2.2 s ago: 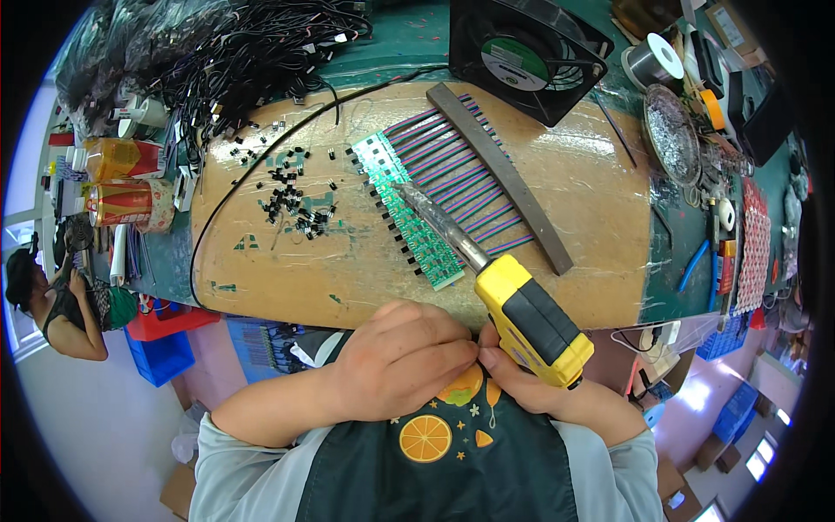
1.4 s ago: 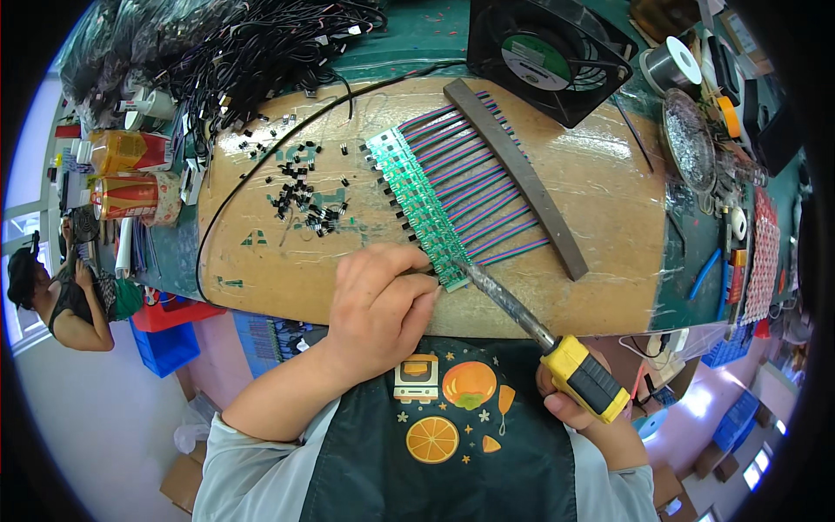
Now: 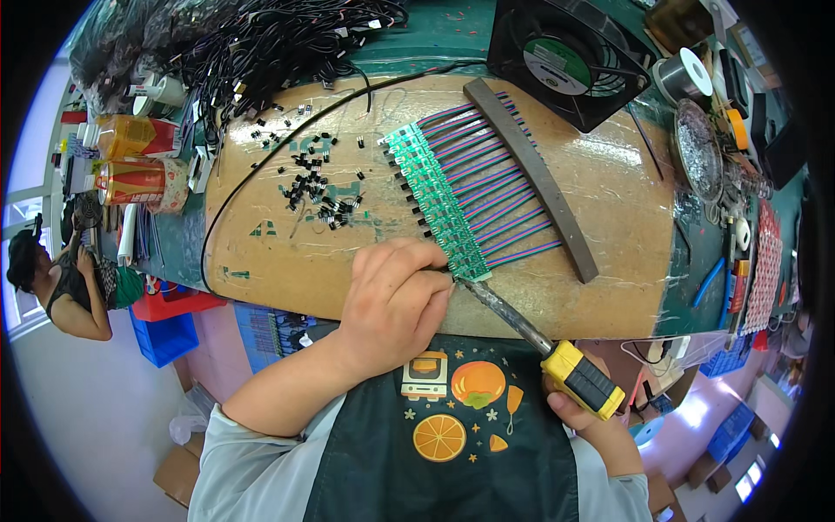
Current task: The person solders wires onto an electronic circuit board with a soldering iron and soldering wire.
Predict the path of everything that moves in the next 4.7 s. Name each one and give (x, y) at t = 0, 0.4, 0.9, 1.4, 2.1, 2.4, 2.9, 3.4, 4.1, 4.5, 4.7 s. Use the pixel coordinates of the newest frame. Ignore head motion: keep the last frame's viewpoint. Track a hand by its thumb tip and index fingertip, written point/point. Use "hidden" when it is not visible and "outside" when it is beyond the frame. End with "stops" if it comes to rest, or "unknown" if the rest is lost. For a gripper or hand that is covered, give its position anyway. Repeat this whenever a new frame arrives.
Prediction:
yellow and black soldering gun: (571, 371) (572, 371) (573, 372) (579, 373) (732, 297) (718, 290) (710, 289) (712, 293) (705, 295) (697, 291) (698, 295)
left hand: (440, 289)/(444, 283) (442, 290)/(443, 283) (440, 288)/(443, 284) (440, 288)/(443, 283) (435, 309)/(441, 287) outside unknown
right hand: (535, 403)/(542, 379) (536, 401)/(543, 378) (536, 402)/(544, 383) (544, 402)/(548, 382) (709, 304)/(708, 274) (693, 305)/(688, 261) (685, 308)/(681, 262) (683, 309)/(679, 263) (680, 311)/(679, 265) stops

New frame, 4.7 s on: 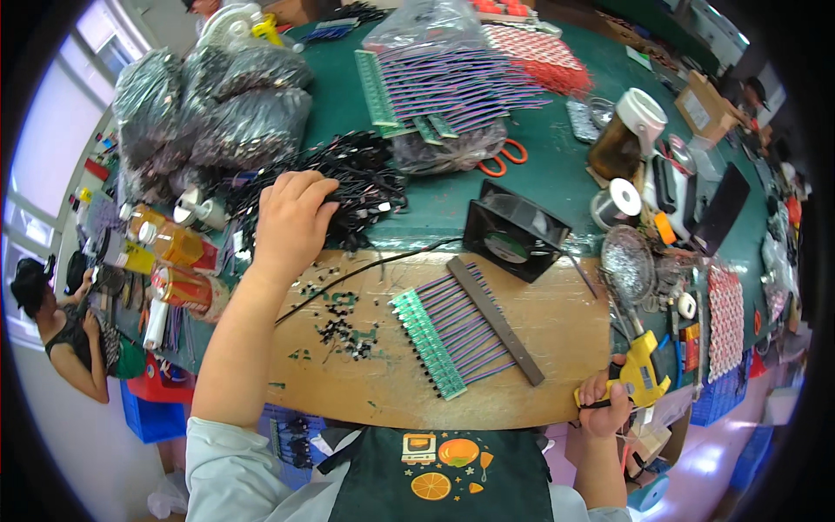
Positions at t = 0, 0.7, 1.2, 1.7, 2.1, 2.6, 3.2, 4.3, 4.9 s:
yellow and black soldering gun: (638, 368) (511, 361) (396, 369) (377, 392) (385, 390) (391, 400) (532, 359) (489, 359) (536, 365)
thin black cable: hidden hidden hidden hidden hidden hidden (347, 370) (442, 406) (411, 349)
left hand: (329, 203)/(329, 185) (311, 274)/(318, 262) (356, 386)/(362, 375) (354, 402)/(354, 380) (386, 404)/(394, 389) (380, 414)/(395, 405) (367, 367)/(370, 355) (429, 411)/(440, 401) (412, 391)/(413, 386)
right hand: (616, 385)/(615, 355) (491, 396)/(512, 342) (408, 404)/(412, 351) (405, 421)/(398, 376) (413, 417)/(401, 374) (419, 433)/(405, 382) (492, 397)/(497, 391) (454, 404)/(454, 388) (486, 391)/(491, 386)

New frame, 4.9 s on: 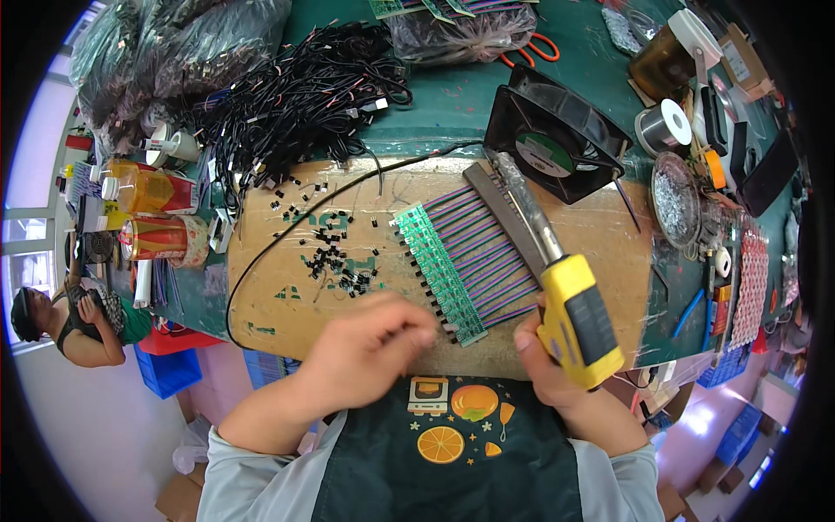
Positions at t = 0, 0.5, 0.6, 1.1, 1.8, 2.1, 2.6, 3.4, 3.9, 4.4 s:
yellow and black soldering gun: (574, 311) (549, 322) (545, 319) (539, 311) (533, 300) (532, 295) (545, 305) (542, 310) (536, 309) (545, 310)
thin black cable: (425, 284) (396, 226) (401, 223) hidden hidden hidden hidden hidden hidden hidden
left hand: (424, 337)/(427, 331) (383, 231)/(390, 222) (385, 230)/(395, 219) (392, 230)/(401, 222) (395, 239)/(405, 223) stops
right hand: (513, 337)/(520, 331) (506, 375)/(510, 345) (507, 373)/(511, 342) (501, 364)/(507, 331) (502, 349)/(502, 313) (503, 341)/(506, 309) (510, 371)/(509, 333) (505, 363)/(509, 315) (504, 360)/(508, 327) (507, 363)/(509, 316)

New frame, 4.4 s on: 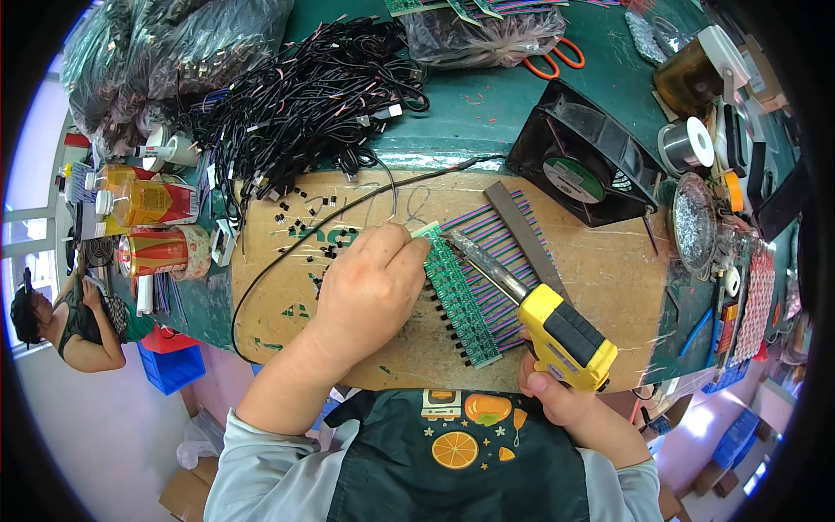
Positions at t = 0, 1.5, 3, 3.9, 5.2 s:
thin black cable: hidden hidden (368, 367) (313, 290) (313, 286)
right hand: (518, 384)/(522, 334) (525, 378)/(529, 323) (522, 376)/(526, 319) (513, 381)/(519, 327) (520, 382)/(524, 369)

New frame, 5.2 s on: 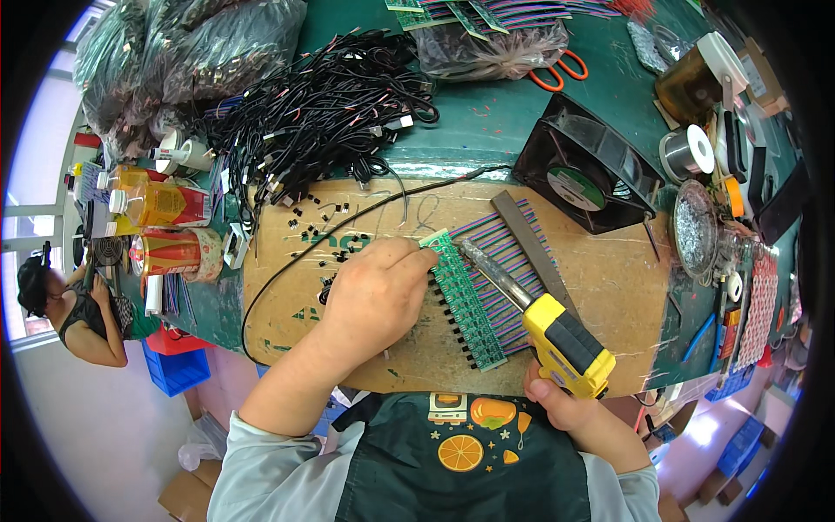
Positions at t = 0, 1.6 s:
right hand: (525, 386)/(529, 373) (523, 395)/(528, 349)

